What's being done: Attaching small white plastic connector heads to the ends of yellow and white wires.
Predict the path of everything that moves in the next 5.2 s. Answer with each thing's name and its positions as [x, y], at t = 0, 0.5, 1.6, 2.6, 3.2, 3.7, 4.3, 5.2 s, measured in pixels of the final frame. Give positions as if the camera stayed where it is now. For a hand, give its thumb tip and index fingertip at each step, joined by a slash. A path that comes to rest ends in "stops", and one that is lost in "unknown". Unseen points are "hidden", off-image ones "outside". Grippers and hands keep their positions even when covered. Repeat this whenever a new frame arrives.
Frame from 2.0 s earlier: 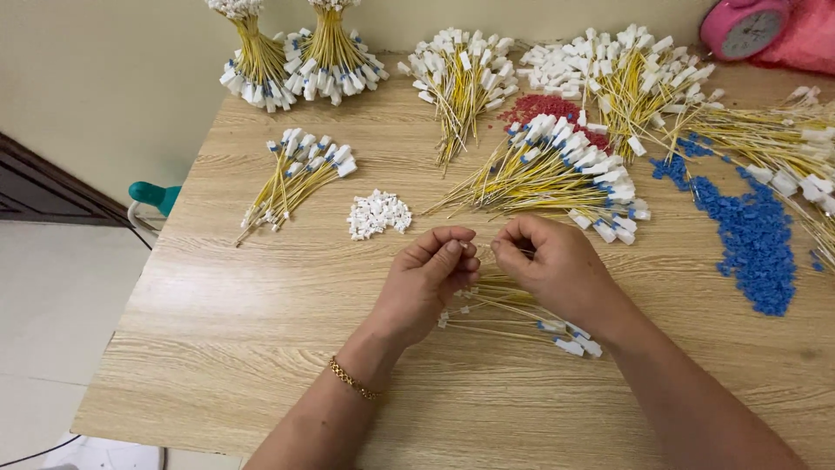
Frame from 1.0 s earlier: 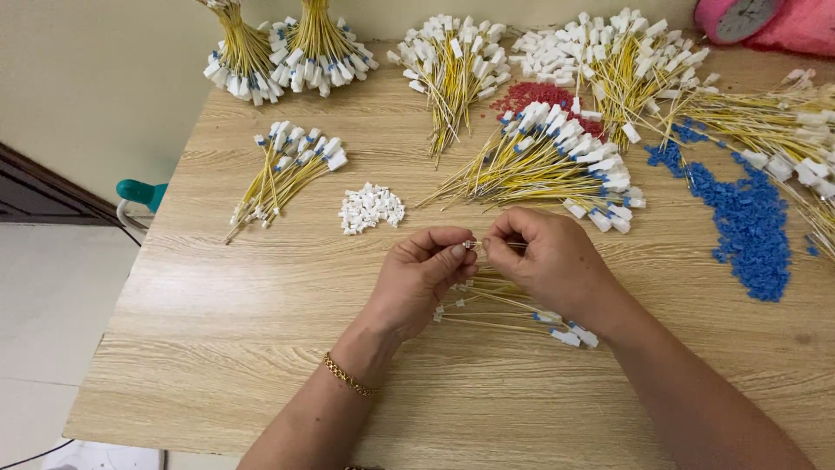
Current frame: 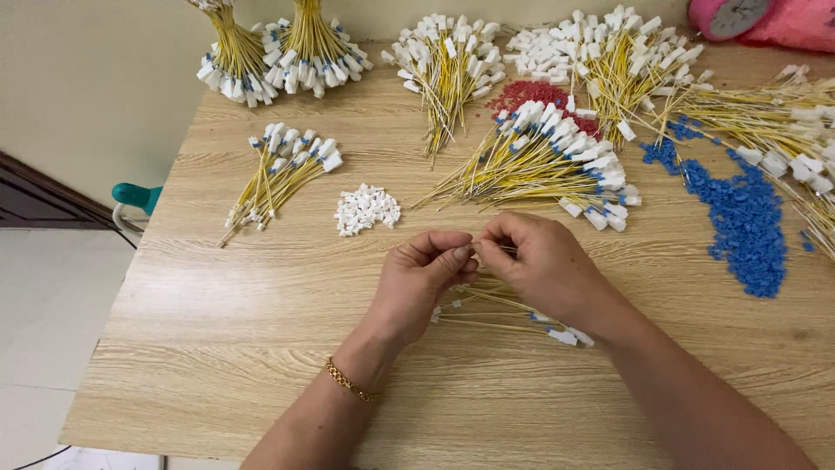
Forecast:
yellow and white wire pair with white and blue plug: [504, 249] [506, 258] hidden [497, 268] stops
yellow and white wire pair with white and blue plug: hidden hidden [527, 243] [448, 178] [458, 194] [526, 165] [487, 196] [509, 150]
single wire with white plug: hidden hidden hidden hidden [493, 225] [470, 226] [458, 223] [468, 169]
left hand: [459, 251]/[466, 241] [461, 261]/[464, 251] [529, 250]/[530, 240] [452, 173]/[466, 165] [457, 193]/[469, 190] [468, 207]/[476, 203] [475, 214]/[472, 196] [486, 168]/[481, 174]
right hand: [480, 245]/[483, 250] [590, 194]/[593, 189] [563, 254]/[569, 223] [577, 237]/[570, 215] [542, 191]/[539, 161] [588, 144]/[587, 140] [498, 205]/[496, 191] [543, 169]/[544, 164]

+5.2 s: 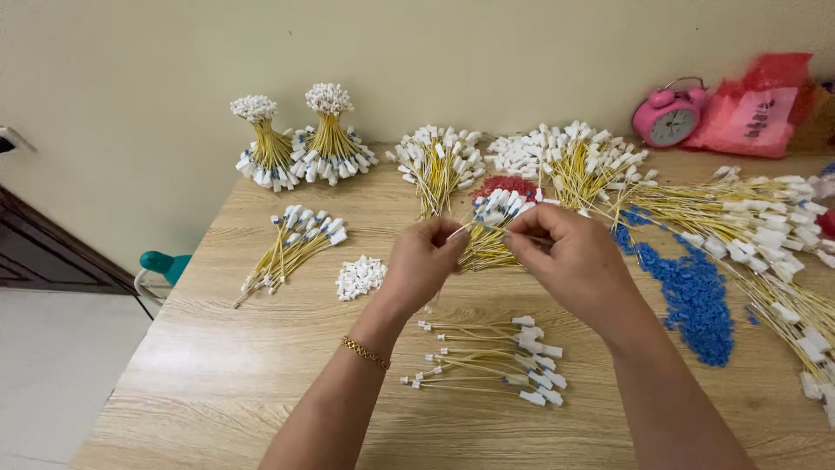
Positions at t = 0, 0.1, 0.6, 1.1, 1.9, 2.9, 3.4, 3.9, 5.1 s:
yellow and white wire pair with white and blue plug: [485, 223] [503, 231] [506, 226] [489, 251] [477, 259] [483, 266] [484, 267] stops
single wire with white plug: [453, 238] [457, 265] [440, 264] hidden hidden hidden hidden hidden hidden
left hand: [468, 237]/[464, 242] [469, 255]/[467, 263] [456, 263]/[458, 269] [404, 267]/[435, 236] [440, 262]/[448, 258] [448, 270]/[457, 268] [443, 266]/[456, 271] [449, 271]/[459, 275] [381, 289]/[385, 283]
right hand: [512, 239]/[513, 235] [511, 239]/[513, 237] [513, 229]/[516, 224] [489, 255]/[492, 252] [477, 264]/[477, 266] [475, 268]/[477, 273] stops

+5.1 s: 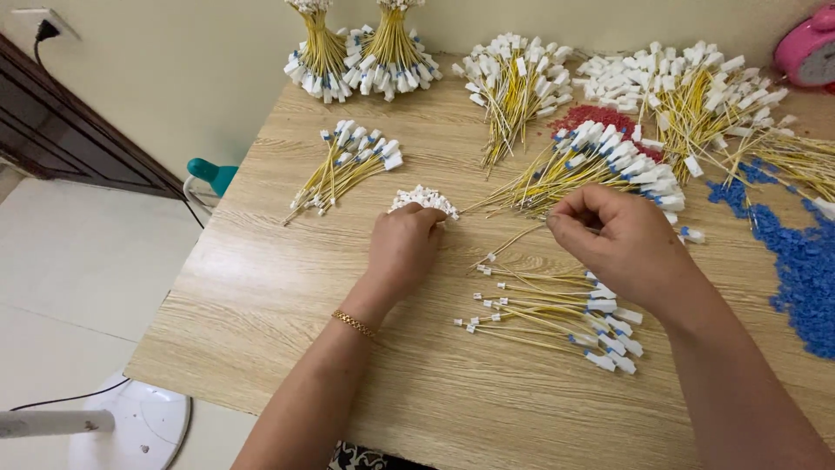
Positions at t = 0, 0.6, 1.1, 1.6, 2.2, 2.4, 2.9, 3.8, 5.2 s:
yellow and white wire pair with white and blue plug: [569, 222] [566, 223] [557, 224] [568, 230] [566, 235] [567, 234] [563, 233] [557, 235] [551, 266]
small white connector head: hidden hidden [508, 218] [521, 226] [523, 230] [522, 230] [523, 227] [522, 230] hidden
left hand: [438, 226]/[442, 220] [441, 224]/[442, 219] [498, 220]/[502, 210] [507, 228]/[518, 216] [509, 231]/[520, 222] [509, 231]/[520, 223] [509, 232]/[518, 223] [512, 232]/[519, 228] [505, 219]/[512, 224]
right hand: [555, 220]/[558, 226] [551, 223]/[559, 229] [543, 227]/[545, 233] [543, 233]/[550, 237] [542, 238]/[549, 233] [542, 233]/[545, 235] [535, 230]/[540, 239] [530, 233]/[536, 242] [649, 209]/[657, 190]

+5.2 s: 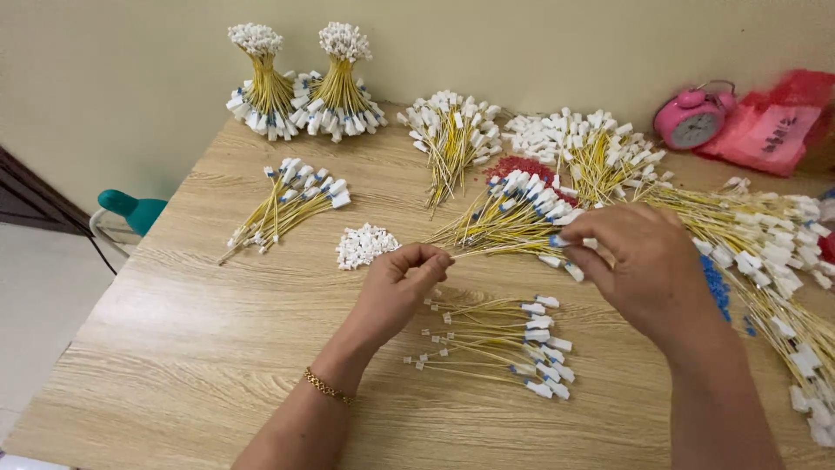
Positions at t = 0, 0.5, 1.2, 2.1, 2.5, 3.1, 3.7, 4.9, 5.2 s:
yellow and white wire pair with white and blue plug: [502, 247] [477, 251] [481, 261] [482, 261] [478, 268] [481, 266] [490, 263] [487, 273] [490, 275]
left hand: [446, 260]/[452, 264] [445, 261]/[452, 258] [448, 261]/[457, 260] [445, 262]/[451, 261] [441, 259]/[447, 265] [380, 280]/[377, 274] [438, 266]/[439, 257] [440, 274]/[447, 262] [442, 276]/[450, 265]
right hand: [566, 253]/[571, 237] [471, 260]/[472, 258] [465, 263]/[467, 264] [468, 262]/[470, 268] [464, 268]/[469, 271] [468, 269]/[471, 276] [471, 265]/[474, 274] [467, 271]/[473, 279] [466, 275]/[475, 278]

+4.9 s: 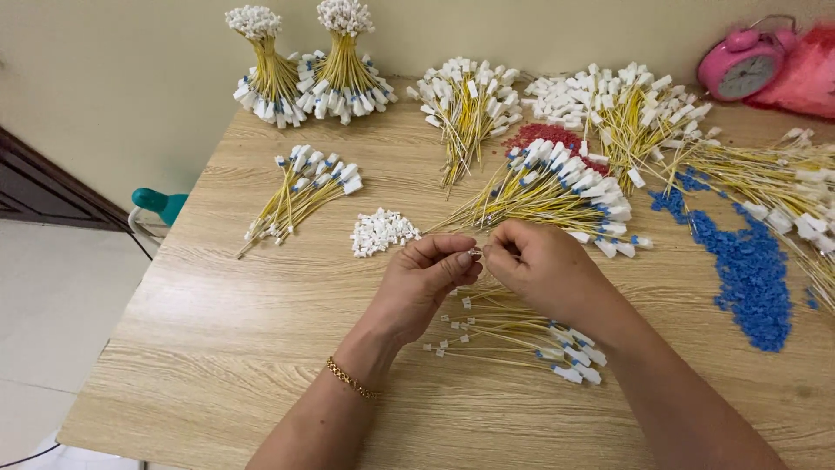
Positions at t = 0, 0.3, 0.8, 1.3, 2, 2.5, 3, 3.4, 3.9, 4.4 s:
yellow and white wire pair with white and blue plug: [509, 253] [513, 255] [512, 259] [508, 261] [522, 283] [521, 282] [521, 282] hidden hidden hidden
yellow and white wire pair with white and blue plug: hidden hidden hidden hidden hidden [510, 203] [529, 233] [503, 232] [506, 232] [507, 238]
left hand: [461, 257]/[468, 244] [462, 259]/[470, 247] [462, 256]/[470, 247] [464, 256]/[471, 250] [475, 282]/[478, 279] [502, 222]/[490, 186] [474, 244]/[480, 244] [473, 242]/[479, 236] [464, 238]/[475, 233] [470, 239]/[477, 243]
right hand: [488, 252]/[495, 261] [487, 257]/[496, 259] [485, 253]/[482, 260] [478, 257]/[480, 264] [529, 186]/[520, 171] [549, 205]/[547, 184] [598, 238]/[593, 213] [497, 237]/[498, 233] [497, 237]/[500, 238] [489, 243]/[491, 245]

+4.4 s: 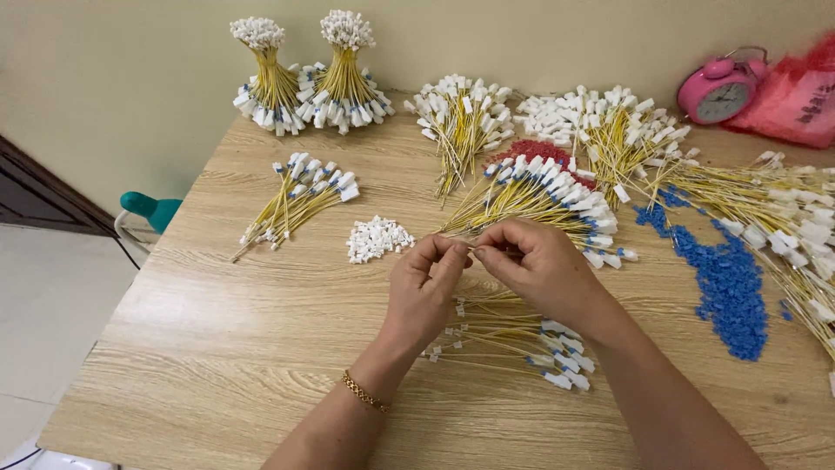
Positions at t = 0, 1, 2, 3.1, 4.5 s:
yellow and white wire pair with white and blue plug: [498, 248] [504, 248] [507, 250] [517, 262] [517, 264]
left hand: [462, 249]/[469, 253] [467, 251]/[472, 248] [352, 261]/[344, 258] [460, 255]/[472, 248] [468, 263]/[477, 254]
right hand: [482, 253]/[483, 255] [492, 254]/[492, 258] [493, 254]/[496, 260] [495, 266]/[499, 266] [493, 267]/[499, 266]

